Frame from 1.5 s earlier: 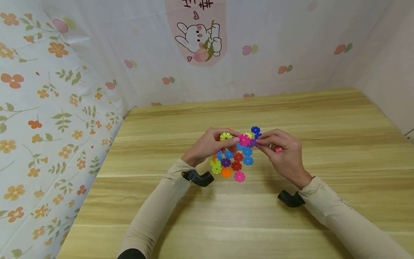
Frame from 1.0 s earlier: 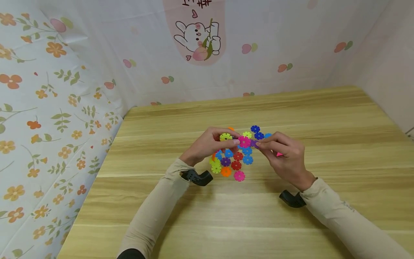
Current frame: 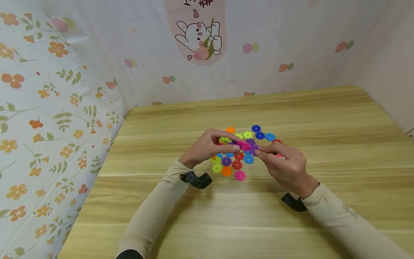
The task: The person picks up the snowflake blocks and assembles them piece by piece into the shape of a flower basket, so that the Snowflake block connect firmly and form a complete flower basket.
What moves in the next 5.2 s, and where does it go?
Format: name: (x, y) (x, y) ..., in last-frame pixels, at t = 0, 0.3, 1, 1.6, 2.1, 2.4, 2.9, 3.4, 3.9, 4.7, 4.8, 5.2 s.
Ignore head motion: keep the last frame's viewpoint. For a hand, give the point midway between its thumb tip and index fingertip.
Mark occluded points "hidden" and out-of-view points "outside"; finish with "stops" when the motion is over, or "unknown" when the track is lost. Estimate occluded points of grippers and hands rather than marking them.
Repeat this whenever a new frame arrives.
multicolored snowflake block arch: (224, 140) (224, 142) (226, 144) (226, 144) (225, 140) (222, 137) (222, 144) (209, 137) (222, 136) (221, 156) stops
purple snowflake block: (254, 150) (254, 152) (251, 159) (250, 157) (253, 147) (248, 142) (247, 145) (268, 132) (247, 141) (248, 144) (247, 147) (245, 151)
left hand: (242, 147) (243, 149) (244, 153) (245, 152) (241, 146) (238, 142) (242, 148) (229, 139) (243, 136) (247, 140) (247, 141) (245, 145)
right hand: (258, 156) (258, 159) (257, 168) (257, 163) (259, 152) (258, 153) (248, 149) (266, 138) (249, 145) (253, 148) (252, 150) (252, 155)

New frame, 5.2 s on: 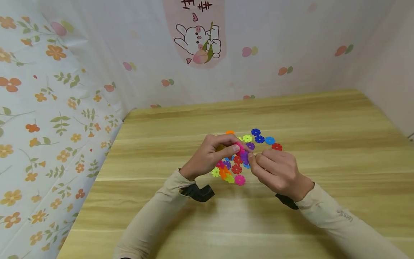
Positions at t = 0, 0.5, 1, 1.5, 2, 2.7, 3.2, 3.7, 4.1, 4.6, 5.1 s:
multicolored snowflake block arch: (222, 158) (224, 162) (223, 167) (221, 172) (218, 150) (216, 143) (219, 146) (219, 146) (219, 143) (220, 143) (224, 147)
purple snowflake block: (245, 156) (245, 157) (246, 156) (242, 151) (243, 149) (239, 142) (239, 145) (241, 147) stops
light blue snowflake block: (248, 164) (248, 164) (248, 164) (248, 164) (248, 164) (248, 164) (248, 164) (252, 165) (256, 144) (255, 145) (254, 149)
left hand: (245, 150) (244, 151) (244, 150) (244, 148) (239, 145) (238, 143) (243, 145) (244, 149) (243, 143) (244, 145) (247, 147)
right hand: (252, 160) (254, 159) (251, 160) (249, 156) (250, 153) (253, 163) (250, 166) (255, 166) (258, 146) (258, 147) (257, 151)

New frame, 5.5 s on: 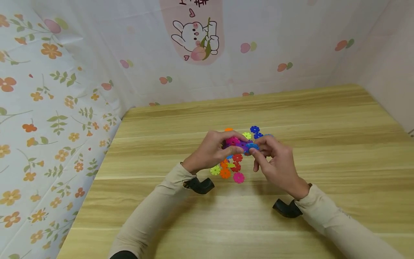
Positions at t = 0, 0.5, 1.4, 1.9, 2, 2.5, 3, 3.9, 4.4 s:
multicolored snowflake block arch: (224, 145) (221, 131) (191, 124) (179, 128) stops
purple snowflake block: (243, 146) (247, 130) (205, 132) (191, 132) stops
light blue snowflake block: (252, 147) (253, 137) (208, 137) (192, 138) (192, 137) stops
yellow snowflake block: (215, 170) (215, 170) (215, 170) (215, 170) (215, 170) (215, 170) (215, 170) (213, 167) (225, 156)
left hand: (248, 147) (220, 130) (179, 141) (163, 141) (163, 141) (167, 142) (217, 169) (217, 171) (230, 158)
right hand: (253, 150) (254, 136) (211, 138) (193, 143) (194, 142) (215, 132) (266, 148) (280, 151) (274, 152)

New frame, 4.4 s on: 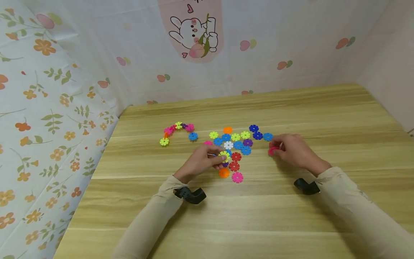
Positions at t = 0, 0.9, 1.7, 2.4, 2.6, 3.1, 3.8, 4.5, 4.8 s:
yellow snowflake block: (224, 156) (234, 145) stops
pink snowflake block: (273, 151) (243, 144) (238, 144) (234, 137) (233, 136) (231, 137) (233, 137) stops
light blue snowflake block: (246, 150) (246, 150) (246, 150) (246, 150) (246, 150) (245, 144) (246, 139) (241, 139) (240, 139)
left hand: (229, 158) (238, 143) (240, 143) (233, 142) stops
right hand: (273, 152) (245, 145) (241, 148) (250, 147) (248, 151) (248, 146) (248, 140) (243, 138) (243, 139)

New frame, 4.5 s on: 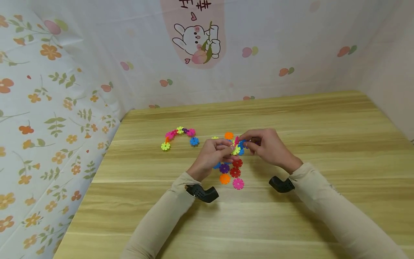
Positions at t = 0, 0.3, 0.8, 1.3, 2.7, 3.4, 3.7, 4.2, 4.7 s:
pink snowflake block: (237, 141) (235, 141) (234, 144) (229, 141) (226, 138) (230, 141) (229, 140) (230, 141) (229, 144)
light blue snowflake block: (243, 145) (241, 144) (238, 146) (235, 143) (232, 139) (236, 140) (235, 140) (236, 141) (235, 144)
purple snowflake block: (248, 146) (248, 146) (248, 146) (248, 146) (250, 146) (242, 142) (241, 143) (240, 143) (239, 146)
right hand: (244, 144) (244, 144) (242, 146) (253, 143) (254, 146) (246, 143) (244, 143) (244, 143) (241, 147)

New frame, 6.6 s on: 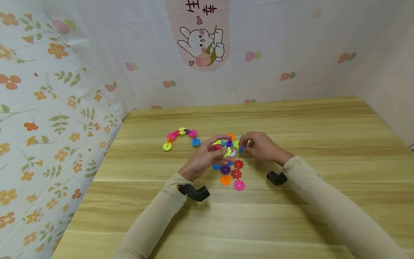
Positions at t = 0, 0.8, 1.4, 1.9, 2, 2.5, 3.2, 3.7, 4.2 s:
yellow snowflake block: (228, 152) (232, 154) (235, 153) (236, 153) (236, 153) (233, 155) (231, 162) (234, 160) (236, 160)
pink snowflake block: (217, 147) (223, 149) (226, 150) (227, 149) (226, 148) (222, 155) (221, 160) (224, 159) (226, 159)
light blue snowflake block: (224, 144) (228, 146) (230, 146) (231, 145) (230, 145) (225, 148) (226, 154) (227, 152) (231, 152)
purple snowflake block: (230, 143) (235, 146) (238, 144) (238, 145) (237, 144) (232, 146) (231, 152) (233, 151) (236, 151)
red snowflake block: hidden hidden hidden hidden hidden hidden (275, 152) (276, 153) (261, 158)
left hand: (230, 144) (238, 145) (240, 144) (242, 146) (241, 147) (240, 153) (240, 161) (243, 159) (246, 159)
right hand: (244, 151) (242, 150) (245, 150) (244, 150) (243, 150) (242, 147) (279, 155) (277, 159) (261, 162)

